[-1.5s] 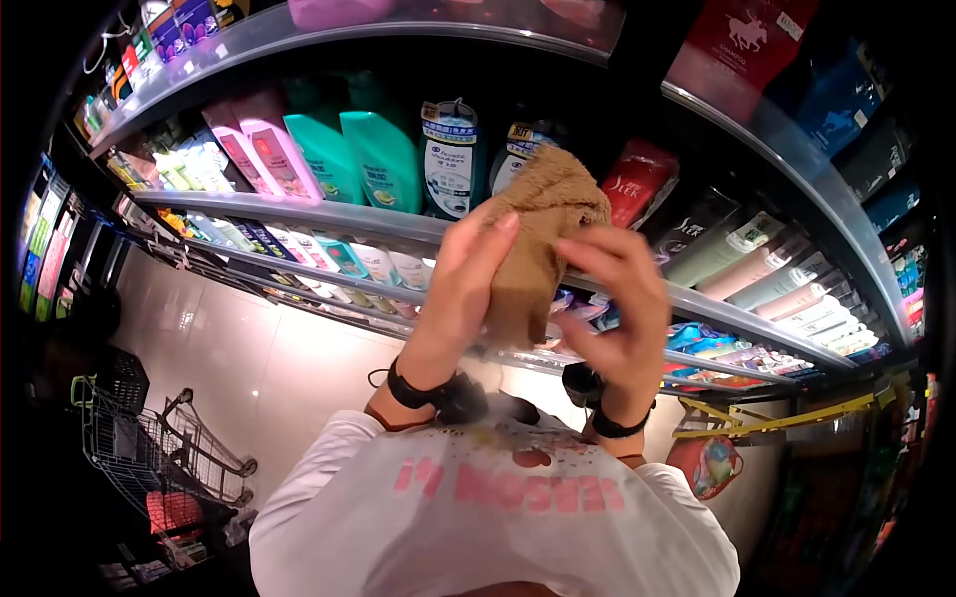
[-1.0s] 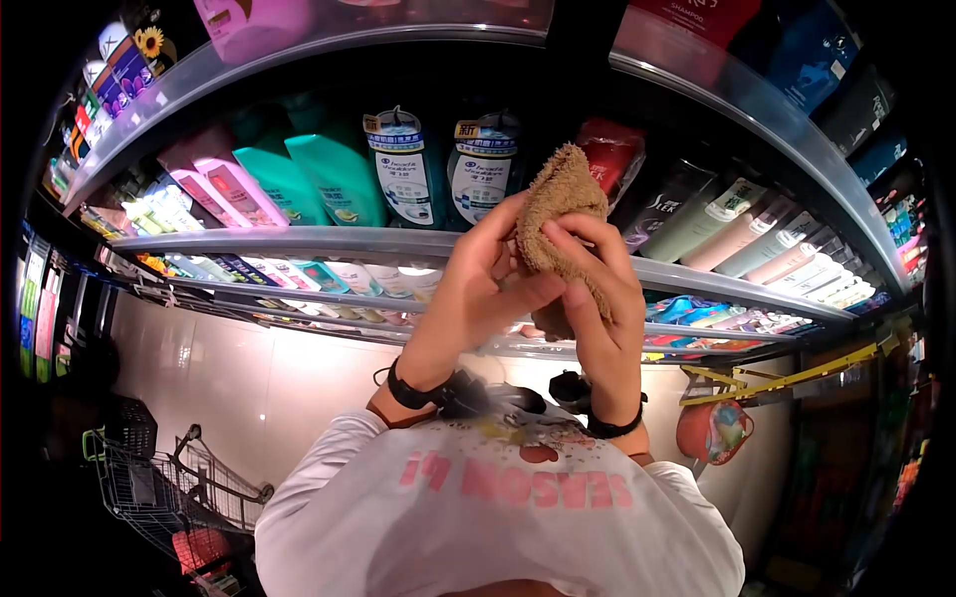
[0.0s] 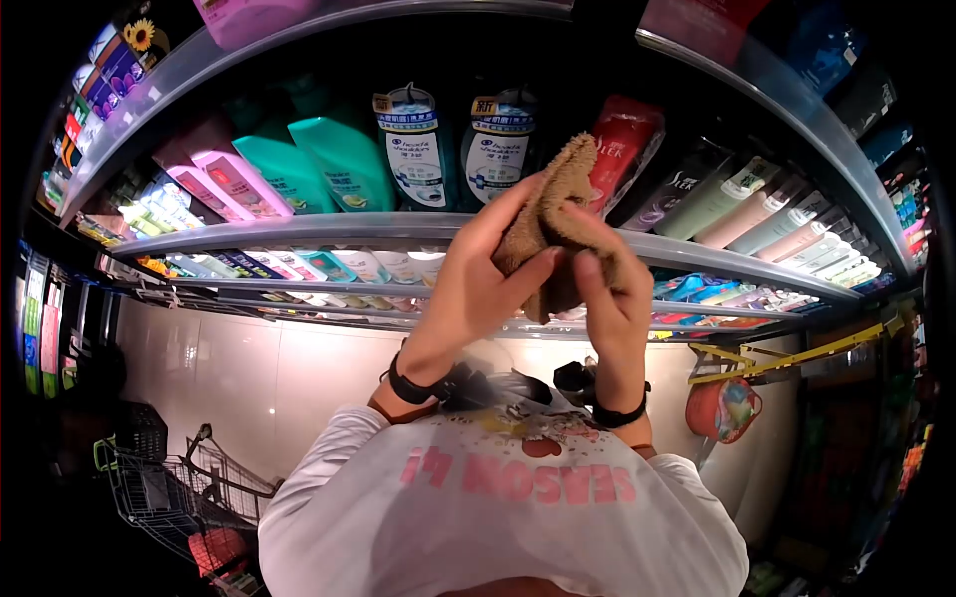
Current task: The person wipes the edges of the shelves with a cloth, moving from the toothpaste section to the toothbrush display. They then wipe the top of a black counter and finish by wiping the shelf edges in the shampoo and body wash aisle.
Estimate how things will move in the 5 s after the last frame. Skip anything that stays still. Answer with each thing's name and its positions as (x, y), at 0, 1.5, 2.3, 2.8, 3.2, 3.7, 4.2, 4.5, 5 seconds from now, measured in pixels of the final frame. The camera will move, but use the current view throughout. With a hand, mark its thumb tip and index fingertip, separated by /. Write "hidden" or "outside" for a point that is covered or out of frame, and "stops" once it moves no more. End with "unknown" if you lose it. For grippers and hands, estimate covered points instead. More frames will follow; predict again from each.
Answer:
brown cleaning cloth: (556, 224) (566, 273) (533, 315) (507, 341) (507, 371) (508, 360) (481, 374) (467, 389) (444, 366)
left hand: (555, 249)/(542, 171) (419, 198)/(413, 197) (456, 257)/(459, 227) (397, 311)/(409, 302) (407, 331)/(426, 323) (429, 368)/(417, 306) (359, 368)/(343, 314) (336, 393)/(361, 389) (323, 376)/(308, 351)
right hand: (567, 260)/(568, 202) (728, 257)/(711, 228) (601, 359)/(584, 326) (601, 306)/(585, 311) (595, 320)/(574, 320) (611, 352)/(599, 333) (625, 376)/(616, 379) (630, 369)/(630, 374) (606, 339)/(581, 339)

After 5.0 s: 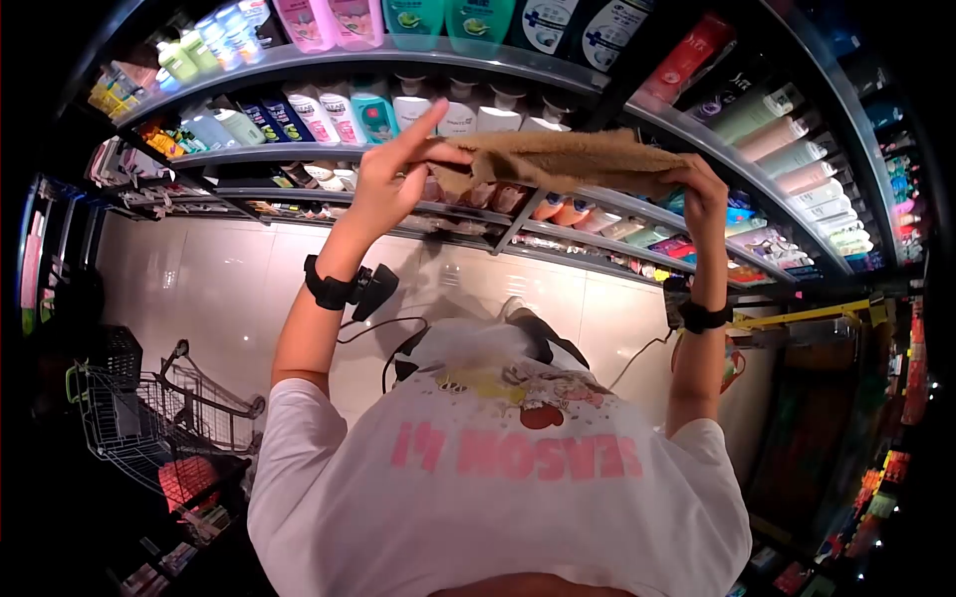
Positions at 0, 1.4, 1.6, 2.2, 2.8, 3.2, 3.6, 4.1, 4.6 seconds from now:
brown cleaning cloth: (565, 160) (555, 201) (542, 218) (557, 212) (551, 174) (588, 173) (628, 123) (750, 88) outside
left hand: (423, 158)/(447, 100) (512, 203)/(516, 117) (503, 205)/(509, 135) (505, 203)/(504, 185) (511, 97)/(513, 93) (579, 119)/(582, 87) (612, 94)/(622, 77) (723, 64)/(750, 77) outside
right hand: (684, 181)/(669, 173) (530, 204)/(552, 153) (561, 194)/(558, 171) (598, 170)/(584, 159) (625, 151)/(628, 124) (601, 175)/(602, 138) (649, 159)/(649, 117) (734, 97)/(740, 46) (765, 31)/outside

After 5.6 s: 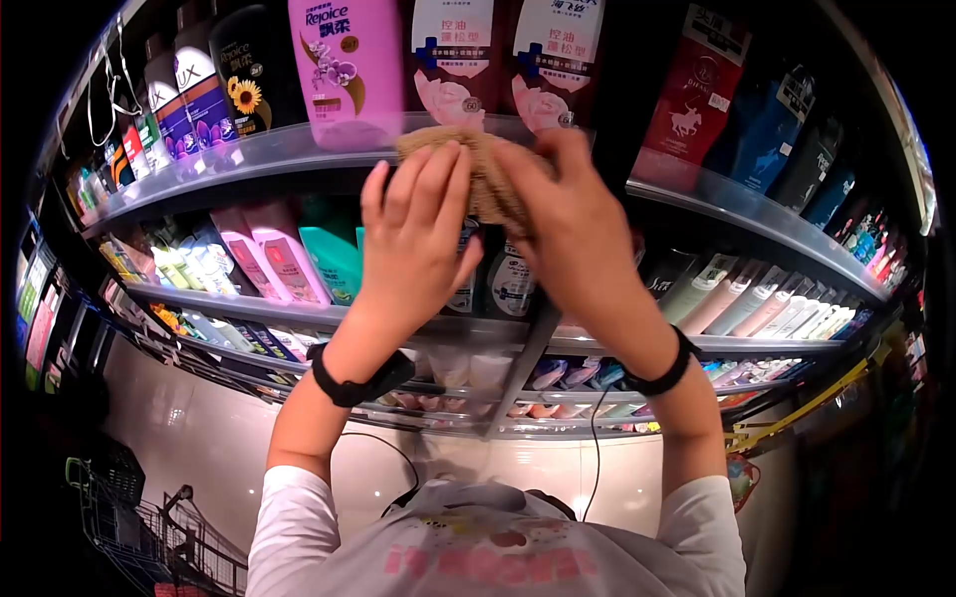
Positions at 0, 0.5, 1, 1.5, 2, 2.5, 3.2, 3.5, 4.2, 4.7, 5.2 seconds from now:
brown cleaning cloth: (475, 176) (518, 162) (401, 167) (525, 177) (288, 178) (277, 180) (172, 205) (126, 220) (98, 235) (83, 237) (78, 231)
left hand: (464, 221)/(467, 156) (516, 200)/(521, 162) (401, 209)/(407, 156) (500, 217)/(522, 166) (299, 210)/(287, 158) (278, 205)/(265, 162) (177, 231)/(167, 204) (130, 236)/(124, 215) (100, 244)/(95, 229) (86, 249)/(83, 236) (80, 242)/(78, 233)
right hand: (521, 221)/(505, 145) (547, 224)/(542, 153) (449, 198)/(435, 169) (562, 217)/(546, 166) (313, 192)/(302, 172) (278, 181)/(272, 167) (196, 225)/(168, 200) (139, 231)/(122, 212) (104, 243)/(94, 228) (88, 248)/(80, 237) (84, 242)/(76, 233)

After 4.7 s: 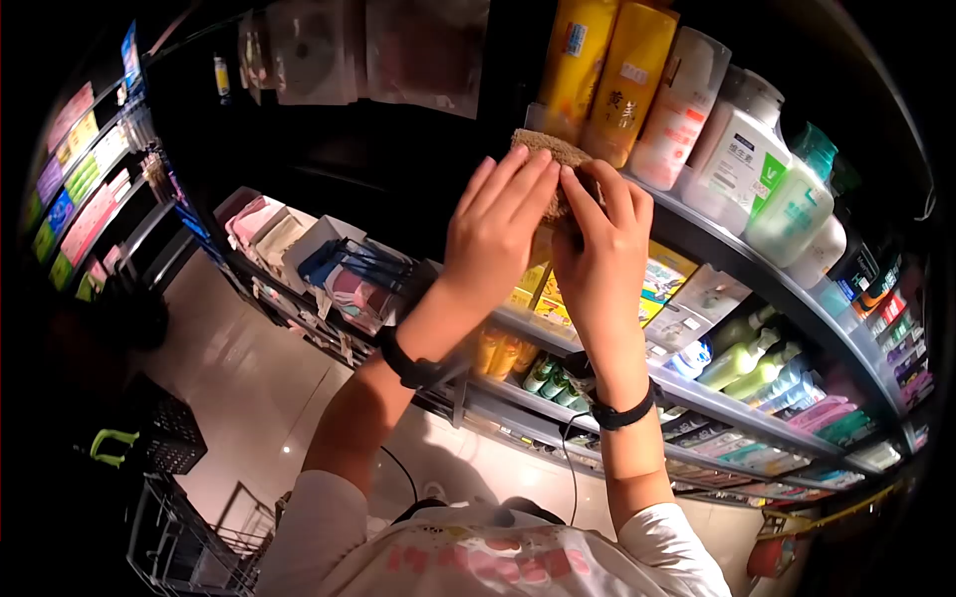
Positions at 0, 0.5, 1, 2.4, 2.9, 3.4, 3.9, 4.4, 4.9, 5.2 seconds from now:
brown cleaning cloth: (553, 170) (522, 131) (501, 140) (465, 187) (474, 178) (486, 158) (480, 143) (504, 106) (520, 115) (519, 98)
left hand: (532, 206)/(557, 168) (513, 170)/(530, 140) (487, 168)/(495, 136) (464, 189)/(468, 150) (466, 182)/(473, 142) (472, 157)/(488, 123) (472, 146)/(482, 96) (502, 114)/(489, 68) (500, 127)/(493, 65) (502, 117)/(496, 62)
right hand: (576, 223)/(572, 170) (552, 188)/(546, 140) (513, 189)/(500, 142) (481, 205)/(476, 159) (480, 198)/(486, 142) (493, 182)/(501, 127) (486, 184)/(514, 125) (516, 144)/(550, 84) (523, 142)/(544, 107) (523, 119)/(542, 108)

